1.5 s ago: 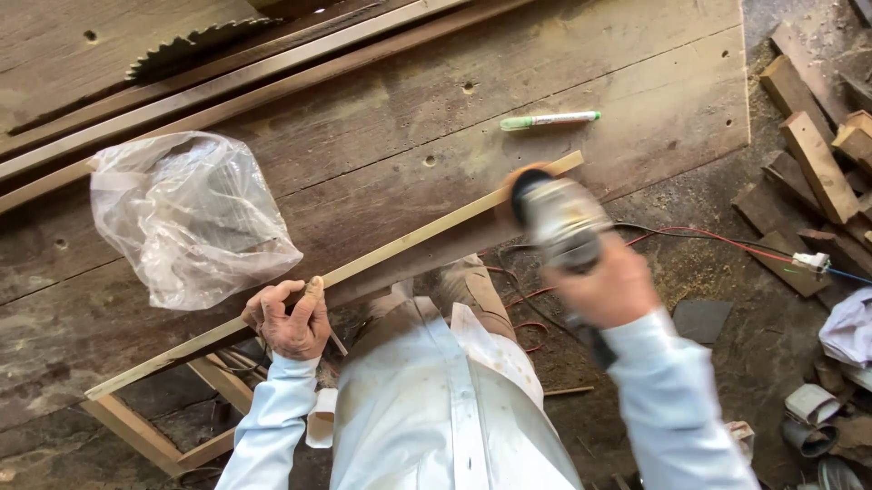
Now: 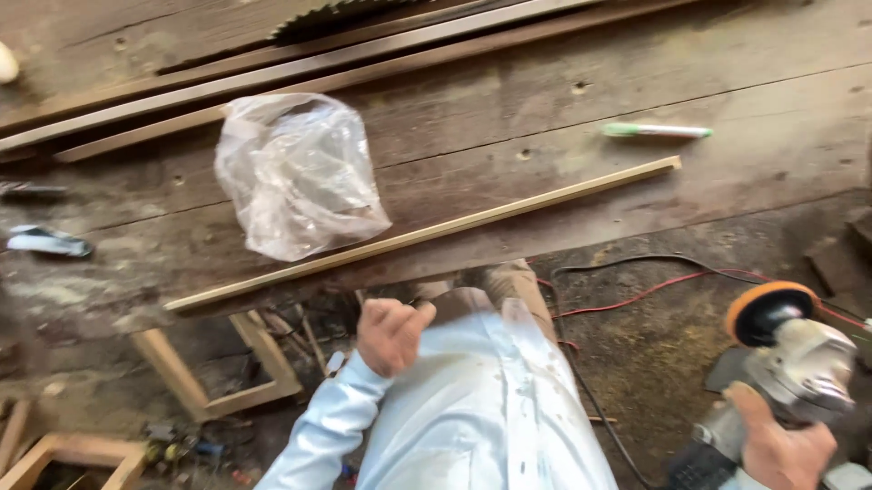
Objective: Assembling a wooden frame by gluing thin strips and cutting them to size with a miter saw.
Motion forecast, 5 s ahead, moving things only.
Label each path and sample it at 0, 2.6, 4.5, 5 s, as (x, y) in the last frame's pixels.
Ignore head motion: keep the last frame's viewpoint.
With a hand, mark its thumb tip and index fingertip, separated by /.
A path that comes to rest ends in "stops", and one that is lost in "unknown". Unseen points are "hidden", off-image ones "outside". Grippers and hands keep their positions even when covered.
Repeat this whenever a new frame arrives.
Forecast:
thin pale wooden strip: (425, 233) (333, 358) outside outside
angle grinder with orange sanding disc: (783, 374) (768, 205) hidden hidden
left hand: (410, 321)/(429, 309) (355, 340)/(360, 324) outside outside
right hand: (737, 387)/(766, 387) (721, 240)/(708, 236) (19, 250)/(8, 255) outside

